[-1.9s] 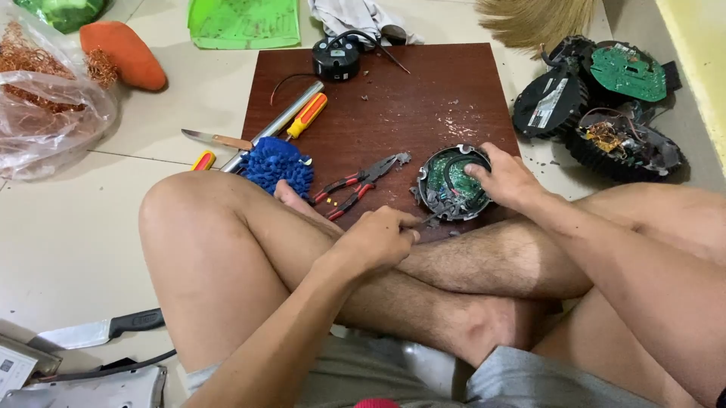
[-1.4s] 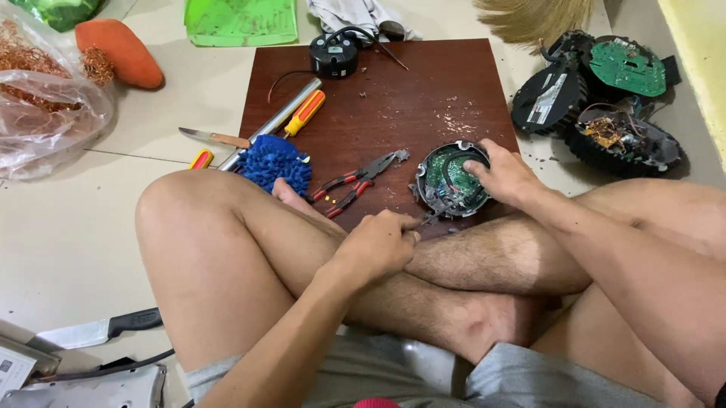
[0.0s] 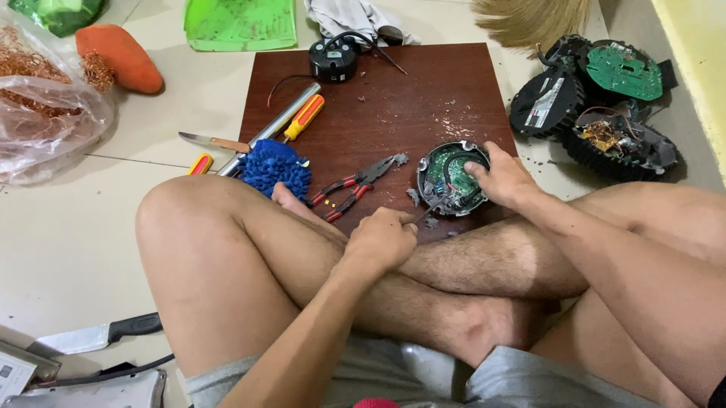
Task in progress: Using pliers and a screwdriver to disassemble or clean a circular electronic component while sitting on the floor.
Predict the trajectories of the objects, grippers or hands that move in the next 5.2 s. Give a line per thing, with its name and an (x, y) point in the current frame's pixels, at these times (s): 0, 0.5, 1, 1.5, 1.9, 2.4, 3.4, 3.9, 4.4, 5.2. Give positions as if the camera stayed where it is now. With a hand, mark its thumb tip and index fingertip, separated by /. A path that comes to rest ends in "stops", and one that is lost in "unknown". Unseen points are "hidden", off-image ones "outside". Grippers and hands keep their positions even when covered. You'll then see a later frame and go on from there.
round black housing with green circuit board: (454, 179) (460, 176) (461, 173) (468, 166) (476, 163) (464, 169) (466, 165) (479, 156) (472, 131) (499, 146)
blue-handled screwdriver: (416, 220) (420, 223) (436, 218) (440, 221) (436, 211) (420, 215) (419, 212) (413, 200) (403, 200) (430, 215)
left hand: (405, 228)/(413, 223) (410, 233)/(421, 226) (454, 246)/(451, 240) (445, 251)/(444, 226) (442, 223)/(441, 215) (428, 229)/(430, 224) (419, 222)/(427, 216) (421, 222)/(424, 213) (423, 220)/(426, 211) (352, 183)/(342, 171)
right hand: (471, 166)/(482, 152) (472, 166)/(489, 150) (473, 163)/(491, 153) (482, 158)/(501, 148) (490, 156)/(505, 158) (480, 158)/(496, 147) (484, 156)/(501, 145) (493, 153)/(514, 148) (492, 152)/(492, 115) (512, 153)/(528, 134)

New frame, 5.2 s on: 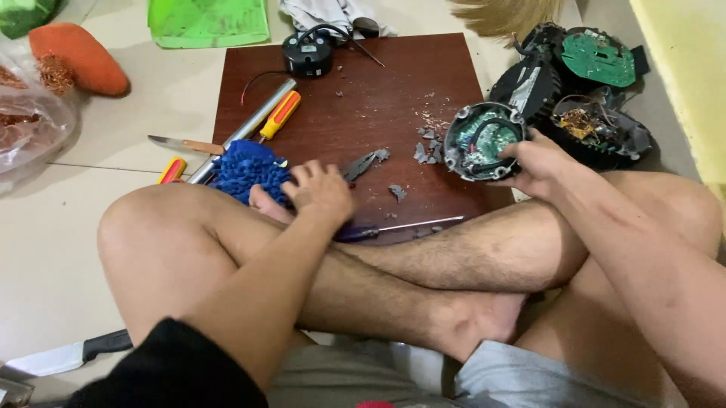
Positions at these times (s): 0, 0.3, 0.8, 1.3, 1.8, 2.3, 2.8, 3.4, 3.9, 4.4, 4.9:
round black housing with green circuit board: (484, 142) (481, 143) (467, 156) (458, 164) (459, 163) (468, 148) (487, 138) (457, 151) (452, 166) (471, 146) (458, 159)
red and black pliers: (349, 173) (348, 173) (403, 185) (419, 200) (440, 202) (439, 210) (438, 184) (422, 186) (389, 214) (419, 192) (418, 194)
left hand: (336, 184)/(325, 171) (339, 193)/(317, 176) (373, 196)/(378, 183) (406, 200)/(397, 178) (444, 230)/(423, 234) (445, 193)/(455, 212) (452, 169)/(466, 187) (396, 190)/(385, 185) (415, 210)/(407, 185) (416, 215)/(417, 209) (400, 192)/(403, 182)
right hand: (498, 149)/(513, 128) (493, 155)/(498, 136) (481, 163)/(490, 137) (473, 164)/(483, 148) (481, 163)/(482, 142) (484, 160)/(498, 134) (499, 149)/(504, 144) (481, 151)/(491, 135) (469, 164)/(478, 147) (484, 151)/(500, 132) (472, 158)/(485, 149)

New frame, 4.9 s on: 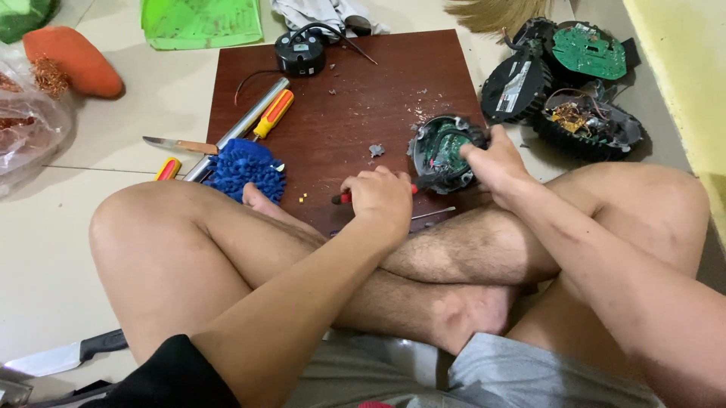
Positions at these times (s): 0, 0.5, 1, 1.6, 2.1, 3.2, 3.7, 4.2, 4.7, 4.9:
round black housing with green circuit board: (447, 154) (438, 165) (436, 161) (440, 162) (441, 151) (467, 131) (453, 143) (469, 138) stops
red and black pliers: (408, 189) (401, 196) (396, 194) (391, 198) (421, 187) (410, 183) (396, 185) (398, 190) (362, 179) (357, 180)
left hand: (390, 188)/(394, 179) (381, 205)/(392, 190) (379, 207)/(392, 183) (395, 202)/(397, 181) (414, 214)/(407, 198) (390, 203)/(406, 177) (367, 202)/(389, 174) (374, 205)/(395, 174) (362, 200)/(346, 185) (360, 199)/(341, 187)
right hand: (460, 153)/(474, 144) (459, 159)/(465, 144) (457, 159)/(460, 146) (454, 159)/(463, 146) (459, 160)/(467, 132) (487, 125)/(504, 123) (475, 136)/(514, 125) (438, 162)/(442, 176) (445, 158)/(452, 165) (448, 159)/(453, 165)

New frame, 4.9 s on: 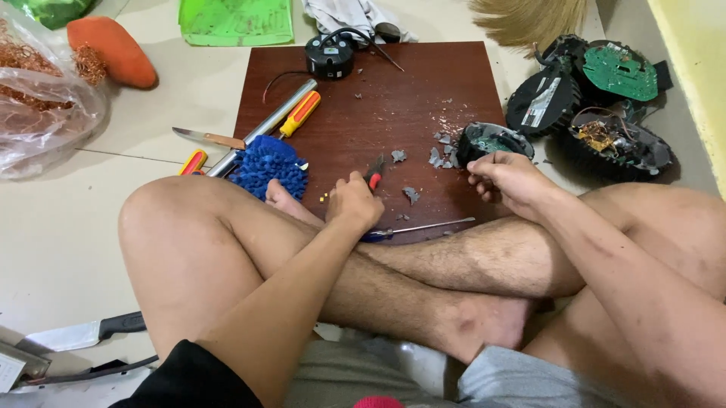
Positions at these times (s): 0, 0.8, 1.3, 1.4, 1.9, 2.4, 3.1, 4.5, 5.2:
red and black pliers: (374, 180) (381, 180) (403, 177) (408, 176) (424, 189) (407, 188) (417, 188) (417, 197) (399, 164)
small grey-coated copper part: (471, 173) (468, 172) (454, 160) (455, 159) (462, 163) (454, 175) (450, 181) (449, 185) (399, 117)
left hand: (377, 199)/(359, 186) (380, 189)/(364, 190) (391, 193)/(383, 177) (391, 194)/(385, 181) (409, 202)/(398, 195) (390, 204)/(385, 183) (403, 203)/(398, 183) (405, 206)/(398, 195) (414, 187)/(406, 181)
right hand: (468, 164)/(473, 170) (470, 161)/(468, 164) (462, 160)/(456, 154) (464, 160)/(458, 153) (467, 166)/(466, 156) (457, 172)/(459, 167) (449, 177)/(463, 171) (445, 175)/(459, 174) (370, 229)/(403, 181)

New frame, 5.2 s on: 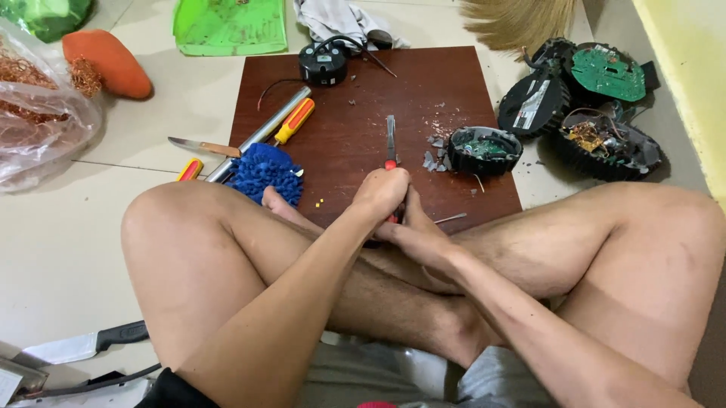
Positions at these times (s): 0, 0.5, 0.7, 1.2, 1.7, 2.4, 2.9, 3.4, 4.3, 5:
red and black pliers: (391, 167) (397, 173) (393, 187) (385, 198) (353, 183) (343, 186) stops
small grey-coated copper part: (390, 121) (415, 132) (436, 173) (423, 199) (431, 187) (406, 205) (409, 206) (413, 192) (406, 197) (407, 199)
left hand: (407, 189)/(399, 184) (395, 191)/(386, 187) (380, 199)/(372, 184) (376, 215)/(371, 192) (351, 203)/(344, 176) (404, 218)/(408, 200) (408, 215)/(405, 205) (393, 199)/(394, 193) (399, 206)/(402, 202) (396, 207)/(397, 204)
right hand: (364, 231)/(397, 184) (395, 210)/(396, 188) (443, 156)/(428, 174) (418, 192)/(421, 198) (432, 182)/(432, 188) (409, 205)/(409, 201) (414, 207)/(409, 205) (427, 193)/(421, 187) (412, 197)/(406, 204) (415, 199)/(409, 202)

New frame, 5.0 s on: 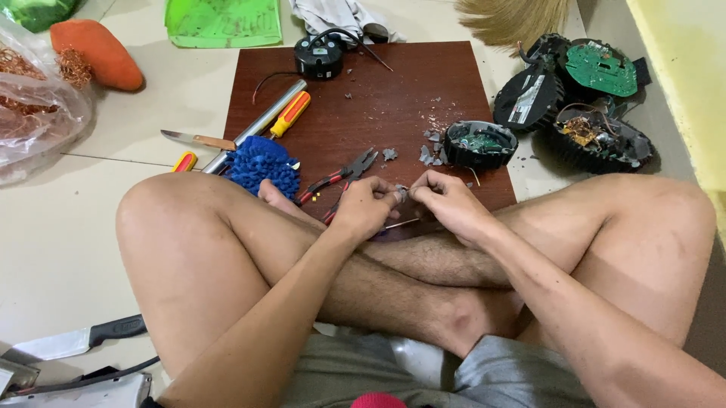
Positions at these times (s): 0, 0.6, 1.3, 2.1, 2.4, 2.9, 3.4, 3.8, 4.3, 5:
left hand: (396, 201)/(396, 198) (398, 199)/(399, 200) (400, 206)/(401, 198) (390, 192)/(390, 206) (406, 207)/(408, 218) (409, 210)/(402, 224) (392, 200)/(385, 215) (408, 187)/(394, 182) (403, 207)/(406, 211) (400, 201)/(404, 203)
right hand: (415, 192)/(408, 196) (410, 194)/(403, 197) (409, 203)/(410, 205) (405, 208)/(404, 203) (413, 196)/(409, 195) (421, 189)/(416, 192) (421, 185)/(414, 188) (419, 193)/(414, 198) (413, 198)/(409, 197) (409, 197)/(406, 200)

